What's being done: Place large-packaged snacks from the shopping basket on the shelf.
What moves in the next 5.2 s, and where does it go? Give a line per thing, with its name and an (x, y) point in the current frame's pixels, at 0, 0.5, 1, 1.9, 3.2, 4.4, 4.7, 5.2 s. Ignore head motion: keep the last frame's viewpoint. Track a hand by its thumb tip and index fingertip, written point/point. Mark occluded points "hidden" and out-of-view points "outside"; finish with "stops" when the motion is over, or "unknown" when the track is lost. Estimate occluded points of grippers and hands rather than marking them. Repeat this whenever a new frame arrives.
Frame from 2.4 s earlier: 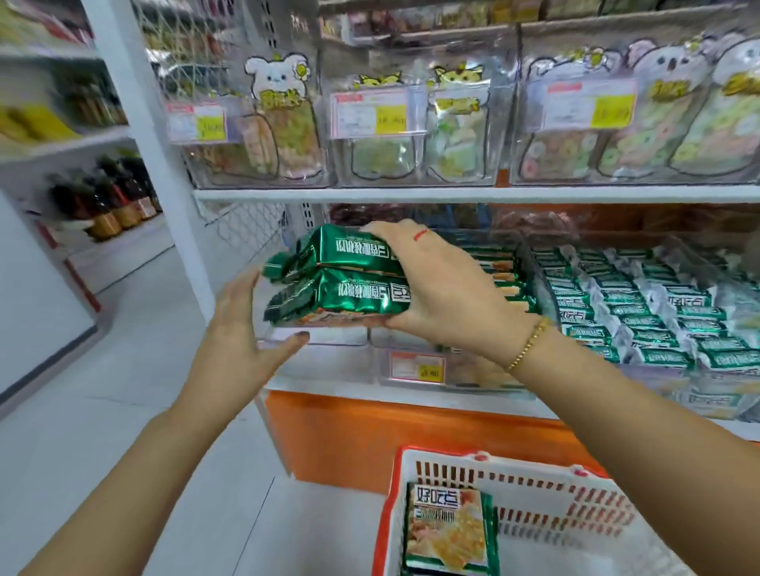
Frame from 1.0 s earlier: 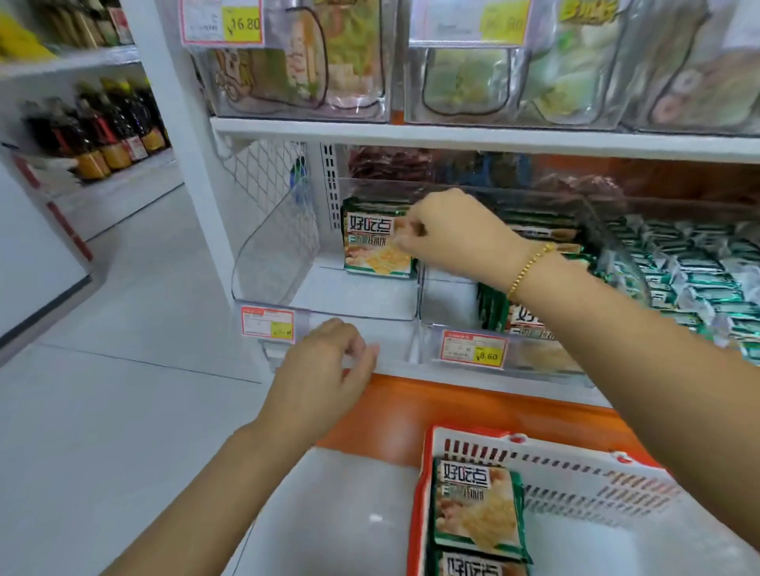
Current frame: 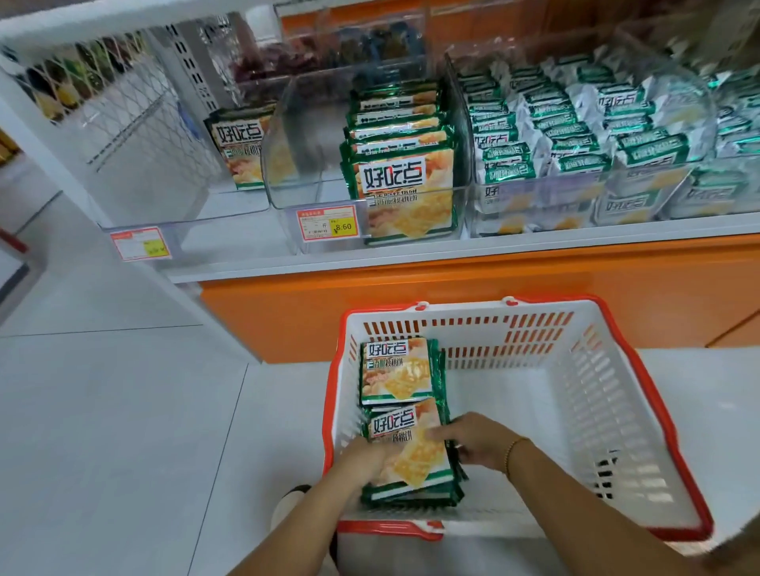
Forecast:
green biscuit pack: (407, 448) (382, 367) (274, 351) (322, 319) (150, 111) (233, 134) stops
green biscuit pack: (398, 371) (397, 373) (396, 376) (340, 288) (174, 156) (233, 172) stops
green biscuit pack: hidden (405, 456) (405, 456) (405, 456) (405, 456) (405, 456) (405, 456) (423, 450)
left hand: (409, 445)/(388, 451) (365, 366)/(357, 375) (268, 351)/(271, 344) (272, 271)/(327, 278) (169, 200)/(137, 162) (323, 299)/(310, 323) (399, 421)/(391, 422) (417, 443)/(416, 451)
right hand: (424, 438)/(430, 446) (421, 340)/(411, 349) (401, 382)/(415, 396) (373, 303)/(376, 284) (189, 162)/(156, 93) (344, 273)/(367, 282) (423, 411)/(447, 414) (438, 442)/(441, 446)

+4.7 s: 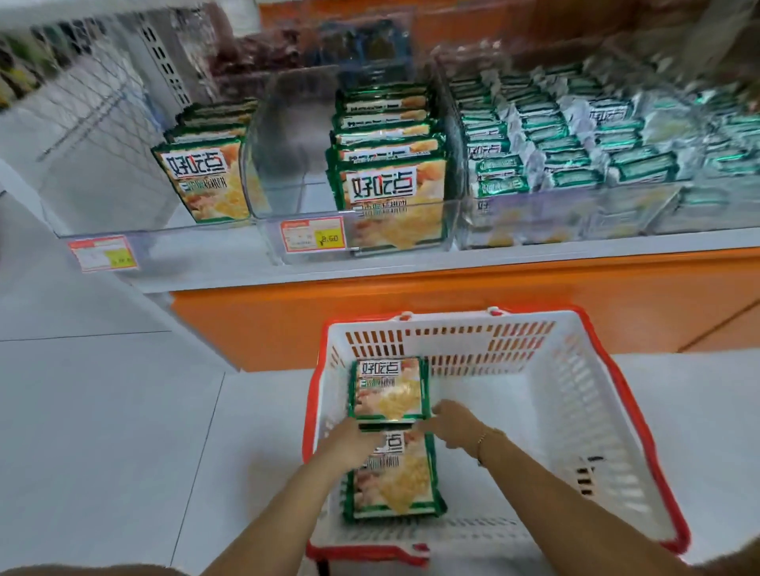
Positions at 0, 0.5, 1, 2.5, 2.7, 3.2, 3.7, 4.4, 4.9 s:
green biscuit pack: (393, 474) (412, 466) (361, 343) (356, 330) (356, 318) (265, 209) (60, 97) (201, 170) (195, 169)
green biscuit pack: (388, 388) (388, 388) (393, 401) (375, 311) (369, 299) (287, 206) (99, 124) (209, 218) (204, 217)
left hand: (387, 437)/(379, 437) (406, 459)/(405, 466) (359, 345)/(355, 343) (301, 311)/(329, 317) (289, 270)/(343, 304) (250, 267)/(237, 204) (102, 172)/(24, 90) (156, 238)/(158, 219) (182, 258)/(164, 290)
right hand: (411, 425)/(434, 426) (426, 457)/(429, 459) (419, 368)/(419, 366) (422, 319)/(406, 315) (421, 308)/(403, 304) (312, 199)/(229, 39) (127, 133)/outside (211, 226)/(190, 164) (179, 143)/(238, 167)

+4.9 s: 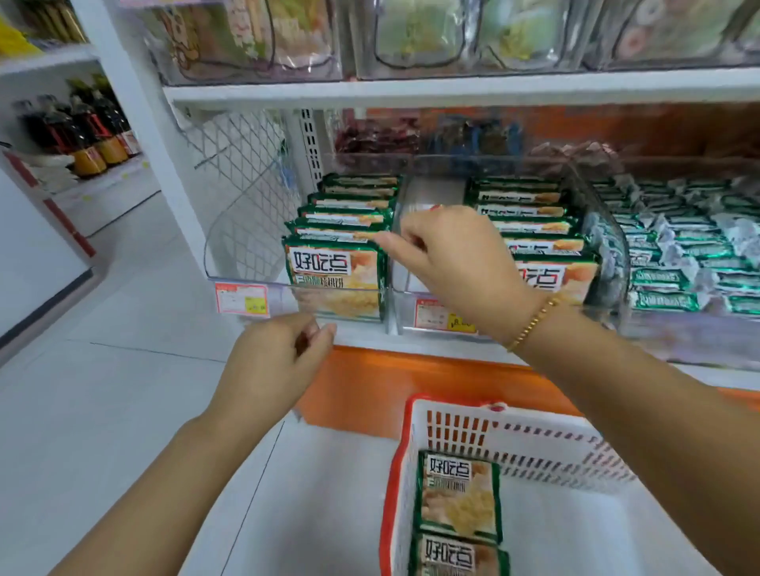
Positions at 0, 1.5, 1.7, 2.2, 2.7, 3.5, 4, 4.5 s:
green biscuit pack: (461, 558) (591, 528) (552, 522) (510, 511) (534, 511) (558, 388) (409, 219) (373, 142)
green biscuit pack: (458, 495) (460, 510) (462, 517) (475, 528) (496, 515) (499, 370) (398, 265) (368, 182)
left hand: (330, 327)/(311, 358) (457, 521)/(451, 515) (456, 498)/(468, 531) (500, 533)/(487, 536) (521, 534)/(506, 516) (517, 442)/(519, 372) (299, 193)/(358, 220) (344, 268)/(332, 239)
right hand: (371, 229)/(419, 257) (584, 504)/(588, 512) (549, 498)/(541, 496) (524, 496)/(515, 501) (556, 520)/(542, 491) (651, 396)/(591, 301) (458, 228)/(422, 235) (390, 135)/(382, 148)

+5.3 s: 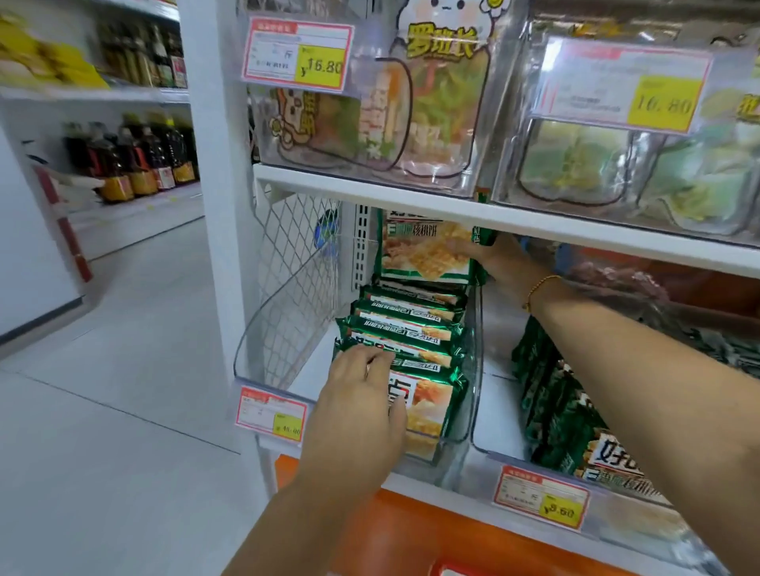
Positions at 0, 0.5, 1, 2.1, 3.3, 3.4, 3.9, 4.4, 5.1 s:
left hand: (402, 379)/(396, 331) (399, 381)/(394, 333) (371, 289)/(356, 254) (390, 240)/(381, 258) outside outside outside outside outside
right hand: (439, 243)/(463, 231) (434, 264)/(449, 235) (438, 263)/(451, 259) (447, 248)/(458, 278) outside outside outside outside outside

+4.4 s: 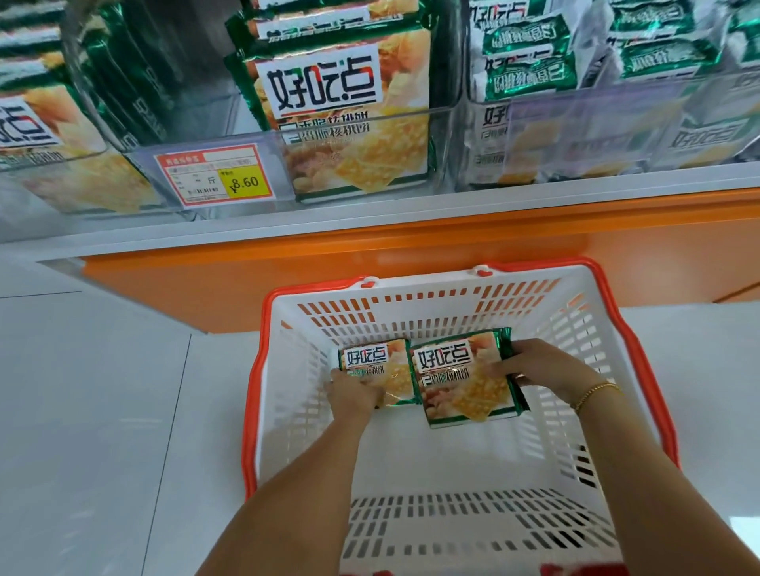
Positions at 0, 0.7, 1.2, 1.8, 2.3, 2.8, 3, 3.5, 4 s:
green biscuit pack: (465, 378) (469, 373) (440, 336) hidden outside outside outside outside outside
green biscuit pack: (378, 373) (395, 374) (429, 375) outside outside outside hidden hidden hidden
left hand: (382, 387)/(355, 378) (397, 370)/(397, 359) (288, 303)/(394, 340) unknown
right hand: (484, 372)/(483, 364) (489, 352)/(486, 347) (483, 302)/(472, 333) unknown

